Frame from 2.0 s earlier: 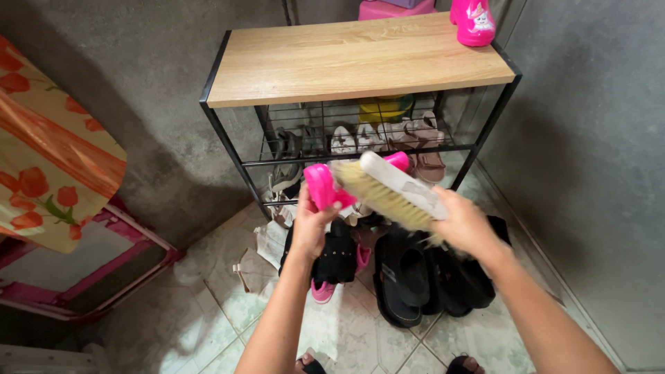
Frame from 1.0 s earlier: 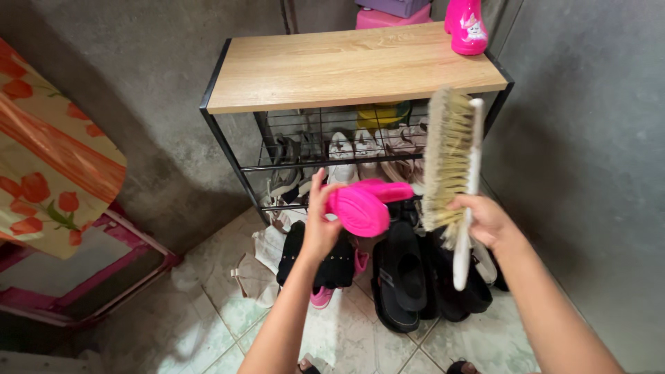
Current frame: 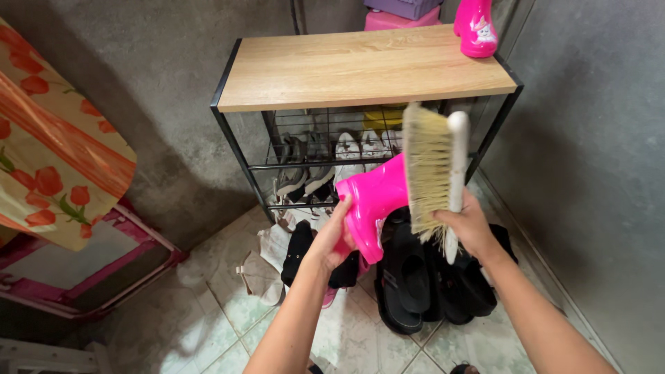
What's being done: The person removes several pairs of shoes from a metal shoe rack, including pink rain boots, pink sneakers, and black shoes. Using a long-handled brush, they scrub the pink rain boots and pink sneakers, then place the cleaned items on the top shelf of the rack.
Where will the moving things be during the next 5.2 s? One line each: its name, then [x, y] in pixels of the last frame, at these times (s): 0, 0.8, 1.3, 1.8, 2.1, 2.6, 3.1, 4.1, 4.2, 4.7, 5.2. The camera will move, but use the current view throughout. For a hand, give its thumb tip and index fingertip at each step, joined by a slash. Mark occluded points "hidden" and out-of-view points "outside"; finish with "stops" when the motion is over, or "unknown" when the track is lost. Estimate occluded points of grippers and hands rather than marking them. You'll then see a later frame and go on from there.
white hand brush with yellow bristles: [436, 179] [425, 187] [445, 183] [426, 186] [421, 176] [395, 230] [374, 214] [375, 197] [368, 200] [408, 197] [411, 191]
glossy pink rain boot: [372, 199] [346, 193] [350, 190] [360, 207] [361, 204] [294, 177] [318, 168] [309, 185] [311, 191] [305, 177] [343, 149]
left hand: [348, 199]/[367, 206] [332, 200]/[332, 194] [328, 200]/[332, 193] [347, 211]/[345, 202] [334, 196]/[350, 198] [271, 196]/[278, 186] [296, 196]/[305, 185] [298, 205]/[311, 194] [303, 205]/[317, 194] [288, 202]/[308, 187] [321, 188]/[343, 176]
right hand: [434, 214]/[432, 190] [449, 213]/[448, 191] [466, 208]/[472, 183] [455, 215]/[458, 189] [442, 209]/[449, 186] [427, 241]/[418, 221] [404, 237]/[403, 215] [399, 228]/[398, 200] [393, 231]/[393, 205] [415, 237]/[407, 210] [417, 230]/[399, 218]

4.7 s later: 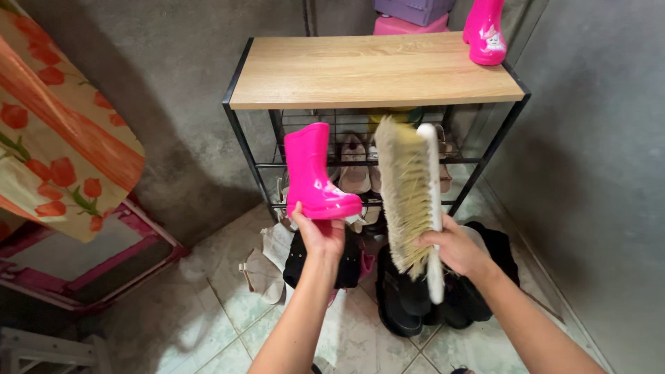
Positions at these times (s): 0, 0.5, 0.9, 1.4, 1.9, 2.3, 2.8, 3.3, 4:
white hand brush with yellow bristles: [414, 199] [418, 193] [505, 132] [506, 75] [514, 88] [511, 122] [521, 150] [520, 143] [512, 141]
glossy pink rain boot: [312, 177] [364, 150] [482, 64] [482, 28] [503, 33] [499, 25] [498, 24] [494, 25] [495, 29]
left hand: [294, 201]/[314, 187] [329, 187]/[351, 176] [428, 124]/[421, 122] [443, 85]/[428, 92] [465, 92]/[443, 74] [470, 78]/[451, 58] [481, 68]/[446, 42] [473, 52]/[448, 31] [477, 51]/[449, 29]
right hand: [419, 239]/[412, 212] [423, 233]/[405, 220] [476, 186]/[474, 166] [475, 122]/[476, 102] [481, 123]/[480, 107] [484, 160]/[486, 143] [496, 177]/[497, 161] [496, 172]/[498, 156] [488, 173]/[489, 157]

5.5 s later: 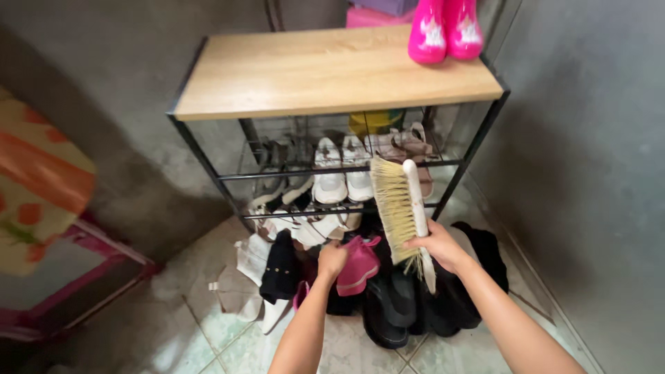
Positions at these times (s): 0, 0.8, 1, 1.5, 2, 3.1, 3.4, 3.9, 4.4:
white hand brush with yellow bristles: [403, 213] [440, 209] [449, 205] [366, 215] [387, 212] [405, 218] [360, 239] [365, 216] [394, 225]
pink lace-up ankle boot: [357, 265] [359, 214] [365, 198] [333, 218] [322, 208] [321, 221] [325, 216] [324, 234] [292, 201]
left hand: [343, 250]/[342, 249] [323, 198]/[334, 206] [320, 219]/[326, 206] [341, 239]/[314, 213] [319, 238]/[294, 222] [323, 254]/[289, 228] [327, 252]/[298, 230] [331, 258]/[301, 227] [250, 223]/[265, 221]
right hand: [407, 245]/[405, 222] [434, 239]/[424, 230] [439, 233]/[428, 224] [399, 261]/[404, 233] [417, 252]/[421, 225] [434, 252]/[438, 226] [398, 264]/[393, 242] [392, 255]/[397, 224] [402, 270]/[400, 239]

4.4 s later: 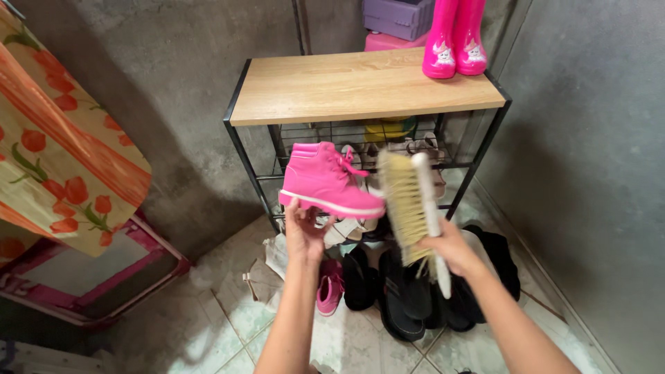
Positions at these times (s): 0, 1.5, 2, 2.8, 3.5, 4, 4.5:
white hand brush with yellow bristles: [412, 208] [404, 224] [373, 238] [412, 223] [418, 210] [392, 236] [412, 217]
pink lace-up ankle boot: [326, 184] [307, 202] [338, 191] [345, 211] [340, 205] [350, 195] [348, 212]
left hand: [292, 200]/[303, 201] [284, 210]/[303, 197] [317, 203]/[342, 201] [330, 208]/[355, 208] [315, 201]/[346, 202] [330, 207]/[346, 209] [331, 212]/[352, 220]
right hand: [420, 246]/[418, 221] [435, 239]/[430, 218] [404, 239]/[397, 222] [447, 227]/[437, 213] [448, 231]/[444, 211] [424, 237]/[416, 223] [444, 225]/[438, 210]

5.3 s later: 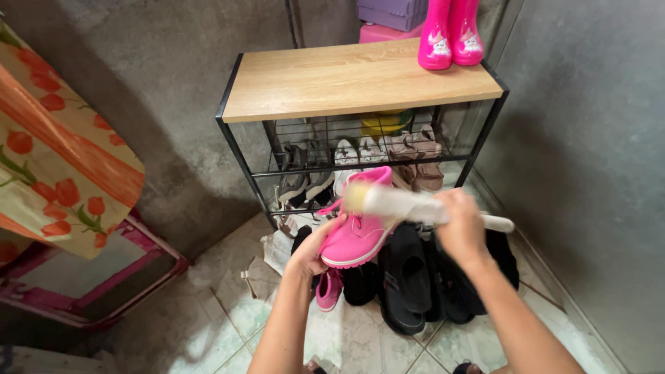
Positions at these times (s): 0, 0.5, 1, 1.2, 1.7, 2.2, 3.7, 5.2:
white hand brush with yellow bristles: [405, 206] [415, 202] [440, 191] [410, 214] [443, 196] [373, 234] [398, 200] [403, 189]
pink lace-up ankle boot: [356, 222] [341, 204] [354, 204] [350, 204] [352, 203] [340, 197] [307, 175] [320, 189]
left hand: [342, 218]/[358, 225] [328, 207]/[347, 208] [332, 210]/[352, 219] [330, 208]/[350, 216] [332, 209]/[349, 213] [343, 210]/[354, 210] [302, 196]/[316, 184] [333, 217]/[304, 197]
right hand: [442, 217]/[433, 203] [435, 226]/[438, 201] [467, 211]/[466, 192] [438, 232]/[438, 209] [471, 217]/[471, 199] [412, 238]/[403, 223] [421, 228]/[421, 199] [419, 220]/[428, 198]

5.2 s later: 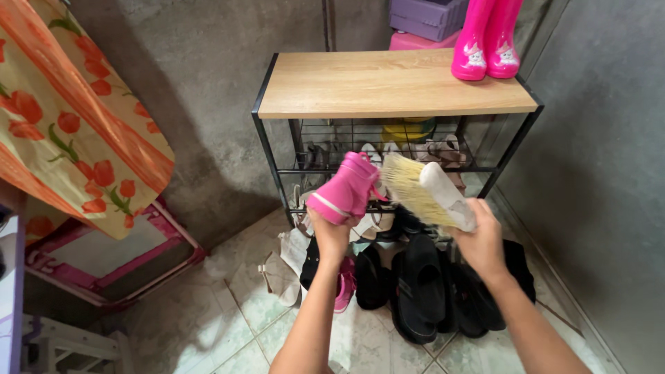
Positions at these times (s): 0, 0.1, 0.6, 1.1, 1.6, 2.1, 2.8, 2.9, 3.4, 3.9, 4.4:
white hand brush with yellow bristles: [431, 195] [413, 204] [443, 205] [447, 211] [424, 213] [422, 205] [431, 208] [420, 202] [439, 204] [426, 215] [415, 190]
pink lace-up ankle boot: [346, 190] [345, 195] [353, 205] [360, 209] [352, 211] [374, 218] [379, 202] [364, 197] [355, 193] [370, 196] [372, 196]
left hand: [357, 219]/[330, 197] [356, 220]/[328, 198] [340, 213]/[323, 189] [343, 213]/[335, 192] [336, 219]/[340, 190] [353, 221]/[365, 195] [363, 201]/[384, 204] [366, 203]/[374, 196] [351, 203]/[341, 187] [366, 211]/[359, 193] [384, 217]/[356, 192]
right hand: [446, 227]/[456, 206] [433, 225]/[439, 205] [467, 226]/[466, 207] [476, 227]/[473, 208] [458, 232]/[452, 208] [428, 245]/[420, 225] [431, 242]/[429, 214] [437, 241]/[442, 204] [470, 229]/[469, 209] [461, 231]/[457, 212] [434, 228]/[446, 198]

